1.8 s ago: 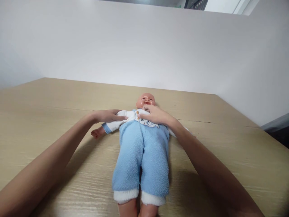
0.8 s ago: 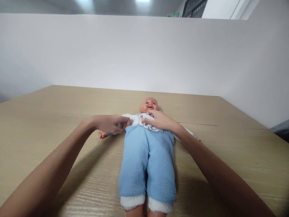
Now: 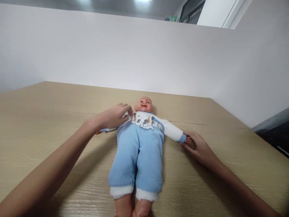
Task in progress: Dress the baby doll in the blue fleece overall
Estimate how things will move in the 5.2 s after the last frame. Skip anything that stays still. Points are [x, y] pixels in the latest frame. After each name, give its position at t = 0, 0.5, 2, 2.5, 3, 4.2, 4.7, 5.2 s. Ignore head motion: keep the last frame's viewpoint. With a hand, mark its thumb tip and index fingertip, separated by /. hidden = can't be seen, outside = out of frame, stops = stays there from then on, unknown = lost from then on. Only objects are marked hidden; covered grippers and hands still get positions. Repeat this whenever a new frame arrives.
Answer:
left hand: [131, 118]/[132, 117] [161, 121]/[160, 120] [159, 115]/[153, 119] [153, 114]/[153, 111] [151, 114]/[152, 112] [130, 123]/[130, 121] [125, 126]/[122, 130] [122, 120]/[127, 119]
right hand: [182, 142]/[180, 134] [176, 121]/[177, 117] unknown

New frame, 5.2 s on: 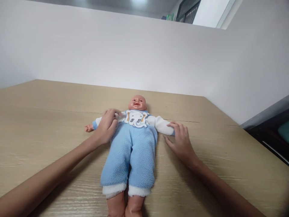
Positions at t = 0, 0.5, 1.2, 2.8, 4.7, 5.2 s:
baby doll in blue fleece overall: [134, 137] [134, 138] [131, 136] [114, 123] hidden [117, 126]
left hand: [116, 118]/[122, 117] [158, 130]/[161, 118] [147, 107]/[147, 104] unknown
right hand: [166, 134]/[167, 125] [169, 133]/[174, 125] [150, 126]/[146, 127] [126, 120]/[129, 125] [136, 134]/[136, 131] [154, 140]/[153, 140]

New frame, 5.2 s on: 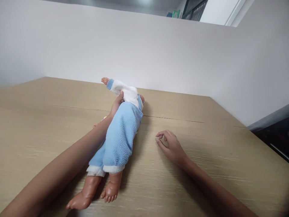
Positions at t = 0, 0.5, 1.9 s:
baby doll in blue fleece overall: [124, 124] [133, 129] [143, 133]
left hand: [124, 88]/[134, 91] [138, 92]/[139, 95] [129, 110]/[130, 115]
right hand: [159, 139]/[158, 138] [159, 135]/[160, 131] [158, 126]/[167, 116]

